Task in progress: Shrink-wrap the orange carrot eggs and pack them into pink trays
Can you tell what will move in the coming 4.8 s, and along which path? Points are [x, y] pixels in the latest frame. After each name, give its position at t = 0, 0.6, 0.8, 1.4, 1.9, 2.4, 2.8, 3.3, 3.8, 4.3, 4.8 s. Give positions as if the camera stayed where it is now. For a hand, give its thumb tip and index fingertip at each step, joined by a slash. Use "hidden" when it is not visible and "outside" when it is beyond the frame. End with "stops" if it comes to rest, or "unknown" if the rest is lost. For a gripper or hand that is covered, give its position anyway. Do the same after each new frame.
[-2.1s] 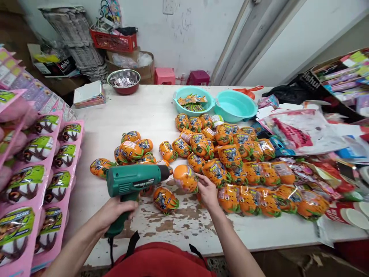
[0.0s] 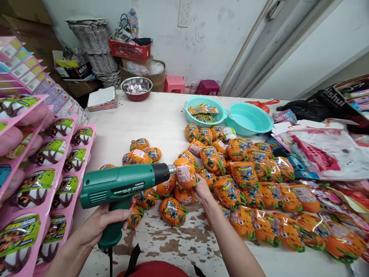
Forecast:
green heat gun: [120, 187] [134, 188] [142, 174] [147, 180] [142, 191] [132, 182] [129, 185] [135, 182] [141, 180] [153, 185] [139, 193]
orange carrot egg: [185, 172] [183, 166] [176, 162] [176, 162] [176, 162] [176, 162] [176, 162] [176, 162] [176, 162] hidden hidden
orange carrot egg: [212, 160] [212, 160] [212, 160] [200, 162] [188, 170] [185, 179] [190, 173] [182, 177] [139, 158] stops
orange carrot egg: [190, 159] [190, 159] [190, 159] [190, 159] [190, 159] [190, 159] [190, 159] [190, 159] [192, 159] [192, 161] [187, 171]
left hand: [131, 209]/[133, 202] [143, 206]/[141, 204] [152, 194]/[148, 194] [156, 198]/[150, 201] [148, 208]/[145, 206] [140, 202]/[142, 199] [139, 207]/[139, 207] unknown
right hand: [187, 178]/[189, 175] [186, 173]/[189, 173] [183, 169]/[184, 168] [214, 169]/[214, 164] [199, 173]/[198, 168] [199, 174]/[196, 169] [193, 176]/[197, 171] [190, 176]/[192, 172] [202, 164]/[200, 159] [203, 164]/[204, 161] [202, 171]/[197, 165]

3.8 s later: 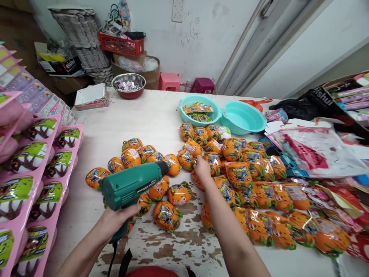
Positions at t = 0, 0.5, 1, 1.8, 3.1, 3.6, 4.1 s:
green heat gun: [130, 185] [144, 190] [127, 201] [126, 195] hidden hidden [109, 200]
orange carrot egg: [186, 159] [186, 162] [180, 174] [176, 173] [154, 162] stops
orange carrot egg: [193, 148] [193, 148] [193, 148] [193, 148] [173, 179] [174, 179] [178, 185]
left hand: [141, 202]/[136, 208] [149, 207]/[149, 200] [132, 221]/[127, 219] [132, 214]/[126, 222] unknown
right hand: [196, 165]/[194, 158] [198, 165]/[198, 162] [196, 173]/[191, 167] [183, 175]/[184, 172] [182, 186]/[183, 174] [187, 182]/[184, 176] [193, 184]/[192, 178]

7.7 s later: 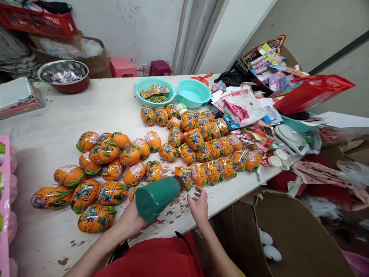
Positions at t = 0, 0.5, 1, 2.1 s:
orange carrot egg: [184, 177] [184, 180] [169, 188] [154, 174]
right hand: [190, 193]/[196, 186] [192, 188]/[195, 185] [182, 192]/[180, 186] [169, 165]/[169, 158]

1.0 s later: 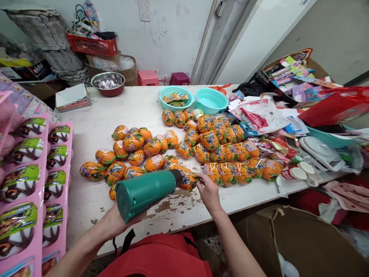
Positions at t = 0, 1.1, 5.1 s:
orange carrot egg: [185, 177] [172, 164] hidden
right hand: [197, 180]/[195, 176] [186, 158]/[186, 153] [194, 158]/[194, 156]

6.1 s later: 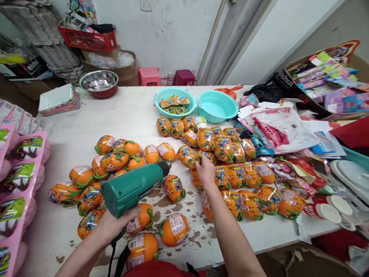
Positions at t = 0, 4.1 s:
right hand: [198, 161]/[197, 157] [181, 173]/[182, 170]

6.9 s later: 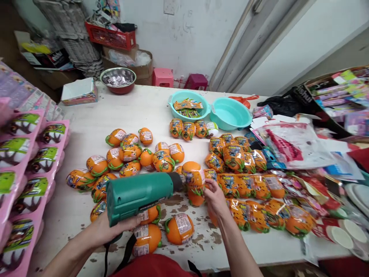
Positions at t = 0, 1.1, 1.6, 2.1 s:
green heat gun: hidden [117, 193] [143, 196] [129, 195]
orange carrot egg: [234, 157] [237, 156] [201, 162] [181, 173]
right hand: [201, 187]/[205, 182] [239, 162]/[251, 157] [217, 168]/[216, 163] [195, 169]/[188, 164]

